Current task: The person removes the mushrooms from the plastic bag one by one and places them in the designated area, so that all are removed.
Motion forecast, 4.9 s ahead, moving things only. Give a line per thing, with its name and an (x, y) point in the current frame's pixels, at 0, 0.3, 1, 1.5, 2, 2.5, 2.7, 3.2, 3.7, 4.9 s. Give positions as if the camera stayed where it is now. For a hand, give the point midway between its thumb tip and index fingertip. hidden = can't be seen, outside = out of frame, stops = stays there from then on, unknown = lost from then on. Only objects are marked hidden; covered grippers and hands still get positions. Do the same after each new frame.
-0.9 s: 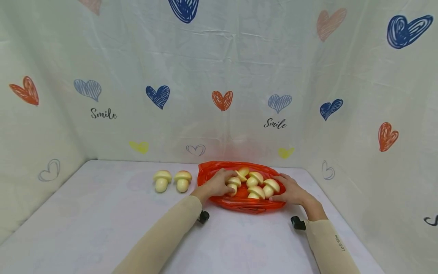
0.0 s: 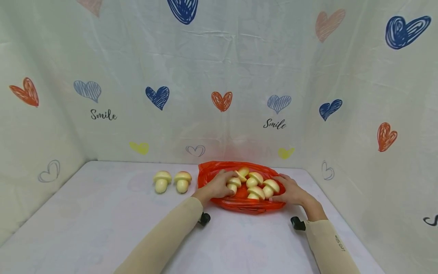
cream toy mushroom: (234, 185) (234, 184) (230, 185) (214, 190) (198, 186) (180, 182) (176, 180) (160, 172) (144, 173) (143, 182)
left hand: (235, 186) (236, 184) (231, 185) (216, 191) (198, 188) (180, 182) (174, 179) (159, 172) (142, 174) (141, 182)

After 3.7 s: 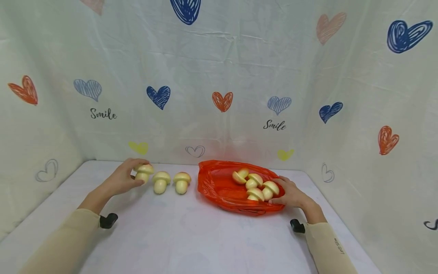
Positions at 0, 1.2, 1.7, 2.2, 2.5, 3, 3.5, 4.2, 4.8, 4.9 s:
cream toy mushroom: (144, 173) (142, 181) stops
left hand: (142, 173) (141, 182) (140, 180) (139, 181) (139, 180) (136, 178) (153, 175) (198, 183) (224, 186) (227, 186)

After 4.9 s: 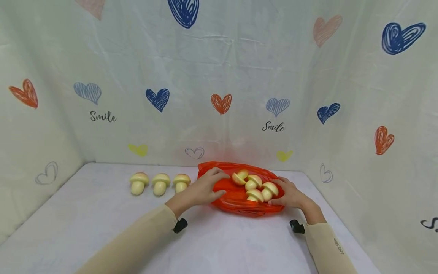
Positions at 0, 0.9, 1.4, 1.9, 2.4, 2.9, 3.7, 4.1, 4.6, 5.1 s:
cream toy mushroom: (240, 177) (240, 177) (241, 177) (240, 178) (239, 180) (239, 182) (232, 183) stops
left hand: (226, 187) (239, 185) (240, 185) (239, 189) (240, 187) (240, 183) (231, 184) stops

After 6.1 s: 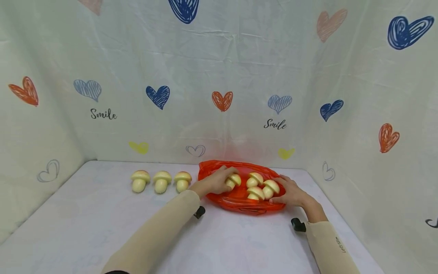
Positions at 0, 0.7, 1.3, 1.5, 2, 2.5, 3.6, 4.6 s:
cream toy mushroom: (233, 181) (226, 181) (211, 184) (204, 184) (188, 185) (170, 181) (134, 170) (118, 181)
left hand: (233, 182) (227, 182) (211, 185) (203, 186) (187, 187) (170, 182) (130, 170) (114, 180)

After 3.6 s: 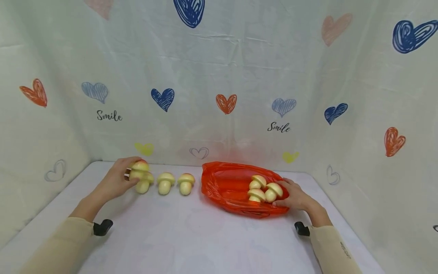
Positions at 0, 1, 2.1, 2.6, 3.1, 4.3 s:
cream toy mushroom: (139, 170) (122, 181) stops
left hand: (135, 171) (119, 180) (122, 179) (120, 179) (119, 179) (142, 176)

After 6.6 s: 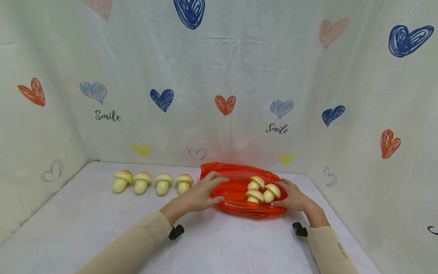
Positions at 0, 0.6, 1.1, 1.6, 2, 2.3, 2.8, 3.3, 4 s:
cream toy mushroom: (254, 197) (254, 197) (254, 197) (255, 195) (255, 195) (256, 196) (257, 195) (249, 194) (238, 189)
left hand: (225, 191) (243, 194) (253, 195) (259, 196) (261, 197) (261, 197) (261, 197) (252, 193) (242, 188)

